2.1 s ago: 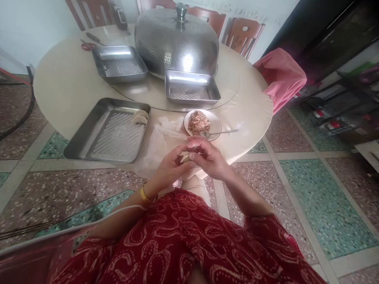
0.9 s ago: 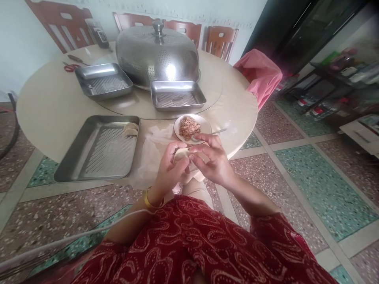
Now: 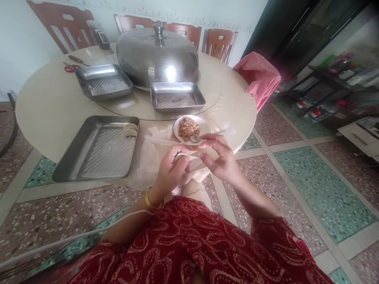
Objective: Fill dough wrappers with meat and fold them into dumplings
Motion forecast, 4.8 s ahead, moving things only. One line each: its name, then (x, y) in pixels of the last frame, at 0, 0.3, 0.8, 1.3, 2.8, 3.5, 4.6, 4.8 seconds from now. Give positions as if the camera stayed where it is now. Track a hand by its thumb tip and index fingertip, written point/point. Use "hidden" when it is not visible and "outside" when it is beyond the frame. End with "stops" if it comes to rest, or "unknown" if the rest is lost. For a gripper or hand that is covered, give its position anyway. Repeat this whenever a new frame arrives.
folded dumpling: (186, 155) (189, 158) (189, 157) (190, 157) (197, 160) (197, 159) (202, 159) (203, 163)
left hand: (187, 157)/(187, 155) (193, 160)/(193, 159) (192, 159)/(193, 154) (193, 158)/(195, 154) (200, 160)/(202, 157) (201, 159)/(199, 158) (206, 157)/(204, 156) (209, 162)/(210, 162)
right hand: (199, 155)/(197, 150) (199, 152)/(197, 152) (200, 157)/(194, 157) (199, 158)/(193, 156) (206, 155)/(205, 157) (208, 159)/(203, 159) (211, 162)/(208, 162) (234, 155)/(215, 148)

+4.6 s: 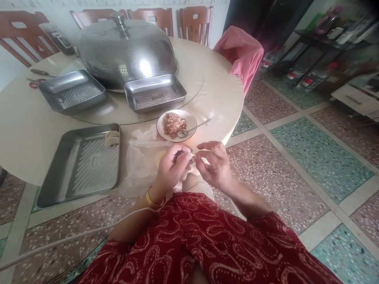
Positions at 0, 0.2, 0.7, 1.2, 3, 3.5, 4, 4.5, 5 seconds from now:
folded dumpling: (186, 156) (188, 160) (206, 168) (212, 171) (214, 175) (214, 177) (214, 178) (209, 176) (211, 176)
left hand: (189, 153)/(188, 153) (194, 158)/(195, 157) (206, 170)/(210, 169) (214, 175)/(216, 170) (217, 177)/(217, 176) (218, 179)/(215, 180) (219, 183)/(221, 178) (208, 173)/(209, 172) (211, 176)/(213, 173)
right hand: (197, 158)/(193, 158) (216, 147)/(197, 142) (215, 138)/(185, 143) unknown

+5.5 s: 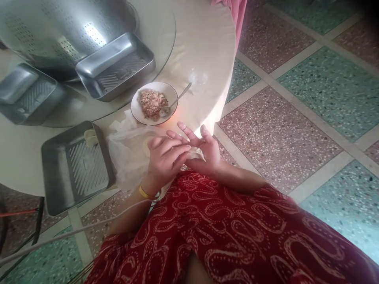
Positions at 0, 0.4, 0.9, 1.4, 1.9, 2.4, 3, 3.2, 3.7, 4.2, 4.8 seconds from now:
left hand: (188, 151)/(190, 148) (191, 152)/(190, 148) (193, 151)/(192, 145) (187, 151)/(186, 150) (187, 151)/(188, 149) (187, 153)/(182, 152) (193, 157)/(189, 143) (191, 158)/(189, 148) (199, 159)/(198, 148) (200, 162)/(198, 150) (183, 158)/(180, 159)
right hand: (199, 126)/(180, 126) (201, 125)/(181, 125) (204, 123)/(183, 123) (206, 123)/(185, 120) (207, 123)/(186, 121) (208, 122)/(186, 117) (201, 124)/(178, 123) (198, 125)/(175, 128) (196, 127)/(172, 130) (197, 127)/(175, 130) (203, 125)/(180, 122)

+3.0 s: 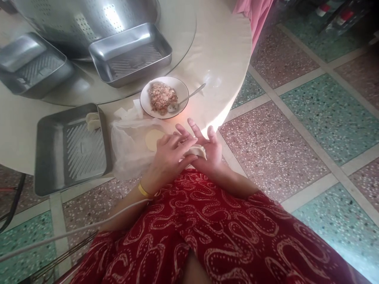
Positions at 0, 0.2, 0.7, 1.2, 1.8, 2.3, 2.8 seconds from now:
left hand: (198, 155)/(195, 140) (196, 155)/(195, 145) (203, 158)/(203, 147) (205, 161)/(204, 149) (188, 155)/(184, 156) (189, 158)/(182, 157) (185, 153)/(183, 153)
right hand: (210, 124)/(188, 119) (206, 125)/(184, 124) (204, 127)/(180, 125) (206, 126)/(183, 126) (212, 125)/(190, 119) (211, 125)/(189, 120) (206, 126)/(186, 122)

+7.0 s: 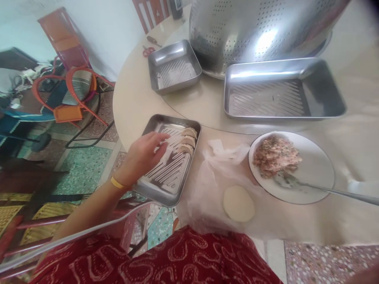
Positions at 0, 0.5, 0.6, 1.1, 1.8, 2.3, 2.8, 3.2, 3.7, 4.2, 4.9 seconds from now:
round dough wrapper: (239, 204) (239, 204) (239, 204) (239, 204) (239, 204) (244, 202) (241, 212) (241, 241) outside outside outside
thin translucent plastic bag: (216, 188) (216, 188) (216, 188) (216, 188) (216, 188) (216, 188) (222, 174) (217, 182) (208, 180) stops
left hand: (166, 144)/(169, 139) (204, 231)/(216, 232) (218, 245)/(225, 239) (222, 229)/(222, 224) (241, 210)/(237, 203) (238, 200)/(233, 198) (235, 196)/(234, 194) (238, 223)/(247, 222) (242, 209)/(303, 241) (253, 222)/(338, 269) unknown

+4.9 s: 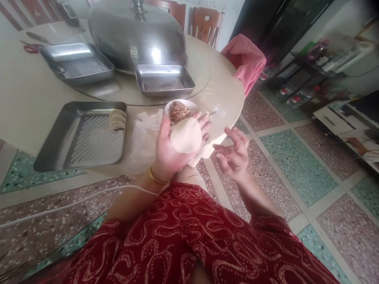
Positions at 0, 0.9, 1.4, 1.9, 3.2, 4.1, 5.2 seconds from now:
round dough wrapper: (186, 136) (181, 148) (178, 148) (176, 147) (176, 149) (182, 149) (181, 145)
metal spoon: (208, 114) (201, 116) (195, 116) (192, 115) (194, 121) (197, 115) (197, 120)
scoop of meat filling: hidden hidden hidden hidden (184, 124) (186, 124) (181, 134)
left hand: (168, 114)/(204, 113) (172, 133)/(187, 135) (169, 134)/(184, 134) (166, 133)/(181, 132) (167, 135)/(183, 136) (173, 136)/(188, 138) (168, 129)/(186, 129)
right hand: (216, 154)/(210, 152) (207, 114)/(205, 112) (205, 114)/(201, 116) (198, 118)/(194, 120) (196, 128)/(194, 128) (204, 121)/(200, 122) (209, 118)/(205, 124)

